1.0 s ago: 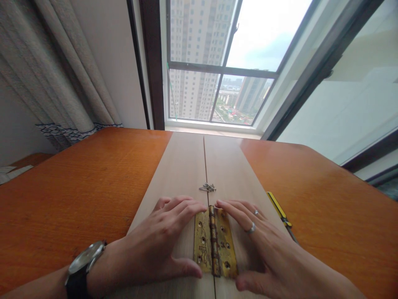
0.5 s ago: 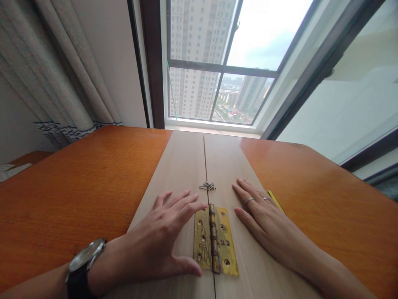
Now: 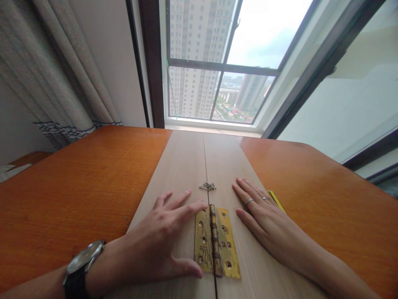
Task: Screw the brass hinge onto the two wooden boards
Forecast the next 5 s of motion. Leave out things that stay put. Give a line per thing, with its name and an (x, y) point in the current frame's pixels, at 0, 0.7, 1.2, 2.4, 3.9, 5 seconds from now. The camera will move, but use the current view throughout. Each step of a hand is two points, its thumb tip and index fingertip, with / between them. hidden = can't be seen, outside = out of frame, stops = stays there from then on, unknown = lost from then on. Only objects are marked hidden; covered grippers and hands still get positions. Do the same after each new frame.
left hand: (204, 284)/(207, 206) (205, 284)/(208, 208) (204, 282)/(206, 215) (210, 286)/(206, 221) (201, 279)/(201, 225) (202, 278)/(206, 222)

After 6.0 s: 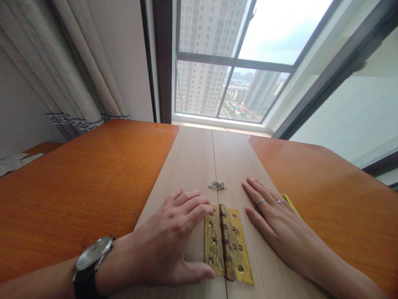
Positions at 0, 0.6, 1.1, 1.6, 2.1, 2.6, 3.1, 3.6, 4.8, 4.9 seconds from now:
left hand: (213, 285)/(216, 221) (213, 283)/(215, 223) (213, 283)/(214, 223) (212, 283)/(214, 222) (211, 281)/(217, 215) (211, 279)/(217, 212) (210, 276)/(217, 213) (210, 275)/(218, 213) (214, 284)/(218, 213) (218, 286)/(218, 211)

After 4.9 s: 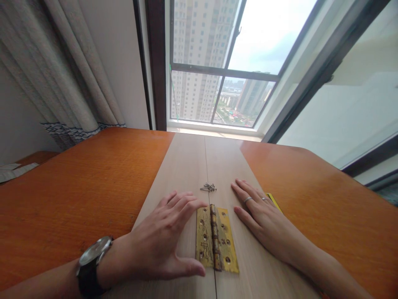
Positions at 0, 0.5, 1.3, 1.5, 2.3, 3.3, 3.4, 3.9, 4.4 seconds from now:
yellow and black screwdriver: (274, 203) (274, 203) (274, 203) (274, 203) (289, 219) (302, 189) (310, 174) (250, 180) (237, 184)
small metal screw: hidden hidden hidden (207, 183) (204, 200) (207, 205) stops
left hand: (207, 277)/(207, 210) (194, 185)/(201, 179) (204, 186)/(210, 179) (203, 186)/(209, 182) (202, 204)/(204, 204) (205, 208)/(206, 210) stops
right hand: (234, 206)/(230, 186) (269, 194)/(265, 192) (264, 198)/(259, 195) (265, 195)/(259, 192) (267, 194)/(262, 192) (338, 161)/(333, 151) (353, 146)/(350, 137) (278, 155)/(278, 143) (258, 165)/(262, 152)

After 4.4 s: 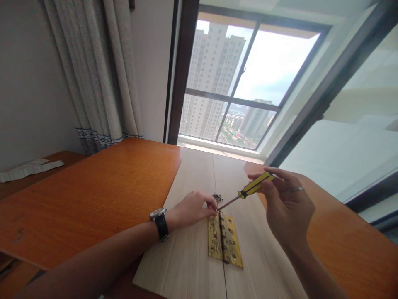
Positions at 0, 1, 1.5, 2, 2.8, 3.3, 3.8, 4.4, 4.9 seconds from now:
yellow and black screwdriver: (245, 193) (248, 193) (245, 194) (243, 194) (241, 195) (245, 196) (233, 186) (236, 187) (236, 189)
left hand: (216, 215)/(218, 215) (217, 215)/(218, 215) (217, 214)/(217, 215) (216, 214)/(218, 215) (217, 216)/(218, 216) (214, 202)/(212, 205) (212, 194)/(208, 205) (212, 196)/(213, 203) (212, 205)/(217, 207)
right hand: (260, 179)/(263, 171) (263, 179)/(267, 171) (261, 180)/(265, 172) (262, 183)/(259, 169) (261, 185)/(257, 169) (251, 186)/(259, 174) (243, 173)/(236, 164) (252, 173)/(246, 158) (251, 175)/(243, 162)

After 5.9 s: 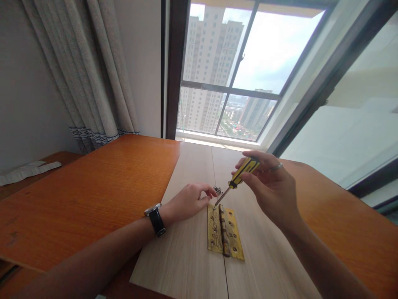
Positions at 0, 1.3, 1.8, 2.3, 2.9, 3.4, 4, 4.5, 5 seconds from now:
yellow and black screwdriver: (234, 182) (233, 184) (234, 185) (231, 180) (233, 182) (230, 179) (230, 184) (224, 184) (220, 183)
left hand: (207, 199)/(217, 200) (207, 198)/(218, 191) (206, 199)/(218, 190) (208, 199)/(219, 180) (211, 195)/(223, 190) (218, 196)/(225, 198) (220, 203)/(221, 205) (220, 202)/(220, 205) (221, 200)/(222, 204)
right hand: (238, 173)/(243, 155) (245, 178)/(241, 156) (230, 181)/(248, 150) (238, 172)/(243, 149) (232, 175)/(237, 154) (239, 173)/(244, 150) (225, 182)/(224, 166) (226, 180)/(219, 173) (226, 180)/(219, 171)

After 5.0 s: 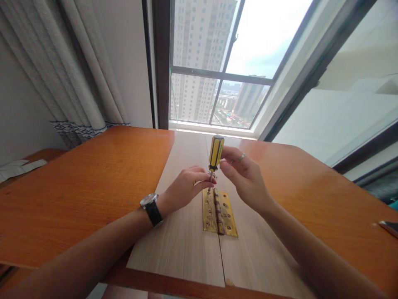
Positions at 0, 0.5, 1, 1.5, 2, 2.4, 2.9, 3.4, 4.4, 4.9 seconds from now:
yellow and black screwdriver: (213, 166) (218, 166) (218, 166) (215, 170) (220, 170) (222, 172) (221, 172) (224, 173) (219, 170) (217, 170)
right hand: (218, 162)/(212, 155) (214, 167)/(221, 159) (214, 167)/(215, 160) (219, 164)/(209, 161) (223, 163)/(213, 149) (215, 173)/(219, 162) (209, 178)/(227, 163) (211, 175)/(227, 168) (212, 174)/(221, 168) (221, 165)/(209, 163)

